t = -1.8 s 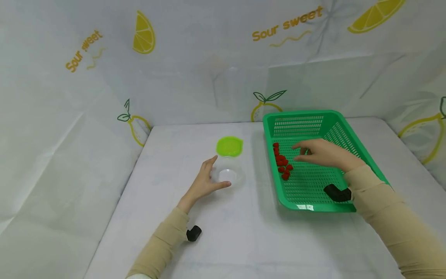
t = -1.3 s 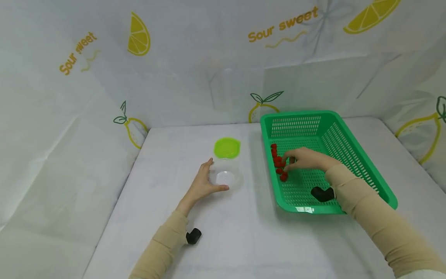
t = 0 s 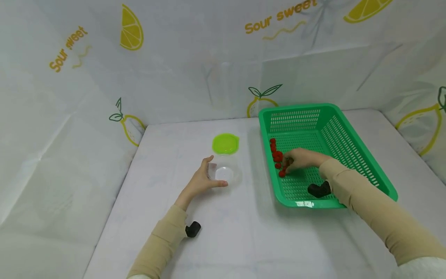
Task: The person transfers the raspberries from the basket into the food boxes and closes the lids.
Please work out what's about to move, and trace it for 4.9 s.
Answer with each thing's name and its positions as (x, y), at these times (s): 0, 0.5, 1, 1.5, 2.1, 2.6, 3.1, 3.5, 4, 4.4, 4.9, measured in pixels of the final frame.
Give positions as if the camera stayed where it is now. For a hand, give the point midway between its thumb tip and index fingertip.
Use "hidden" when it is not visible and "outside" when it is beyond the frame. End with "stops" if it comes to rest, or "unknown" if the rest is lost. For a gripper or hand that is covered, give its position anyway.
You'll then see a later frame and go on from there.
red raspberry: (285, 167) (285, 167) (282, 163) (284, 160) (276, 144) (247, 144) (226, 146) (217, 156) (220, 160) (222, 162) (229, 170)
right hand: (291, 171) (292, 169) (288, 166) (291, 162) (283, 146) (253, 145) (232, 147) (222, 156) (225, 161) (227, 162) (229, 163)

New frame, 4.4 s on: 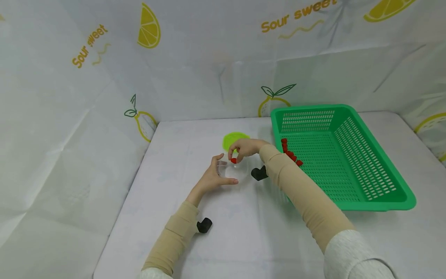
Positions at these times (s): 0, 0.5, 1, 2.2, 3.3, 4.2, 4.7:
red raspberry: (233, 160) (241, 169) stops
right hand: (238, 161) (241, 161) (243, 160) (272, 144) (300, 149) (300, 159) (300, 160)

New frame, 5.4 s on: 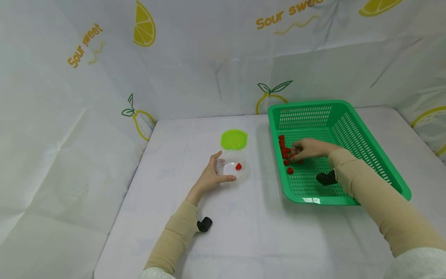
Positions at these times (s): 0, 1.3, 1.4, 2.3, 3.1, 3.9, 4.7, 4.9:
red raspberry: (291, 156) (276, 143) (271, 143) (236, 145) (236, 154) (237, 163) stops
right hand: (299, 159) (284, 146) (279, 146) (243, 146) (243, 156) (242, 158) (242, 150) (249, 145)

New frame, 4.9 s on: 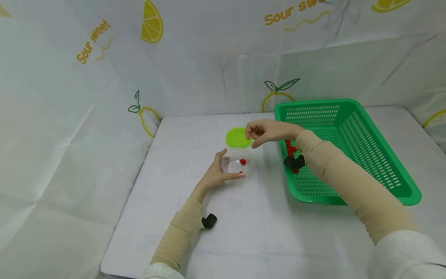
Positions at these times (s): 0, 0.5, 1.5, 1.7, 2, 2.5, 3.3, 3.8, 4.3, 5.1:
red raspberry: (305, 160) (305, 160) (305, 160) (305, 160) (305, 160) (305, 160) (306, 163) (307, 163) (306, 156) (289, 143)
right hand: (256, 143) (281, 137) (312, 151) (313, 155) (313, 158) (312, 161) (312, 164) (313, 164) (313, 158) (295, 145)

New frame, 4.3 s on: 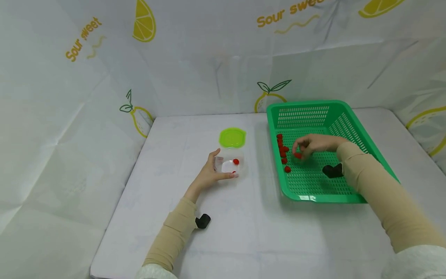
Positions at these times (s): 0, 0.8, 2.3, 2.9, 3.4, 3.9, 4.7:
red raspberry: (298, 155) (281, 143) (234, 146) (234, 153) (233, 154) (232, 154) (223, 167)
right hand: (304, 157) (287, 145) (238, 147) (238, 153) stops

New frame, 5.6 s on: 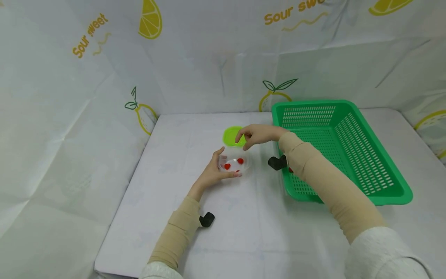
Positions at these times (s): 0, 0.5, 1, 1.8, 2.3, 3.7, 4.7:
right hand: (245, 146) (268, 130) (291, 132) (297, 146) (297, 149) stops

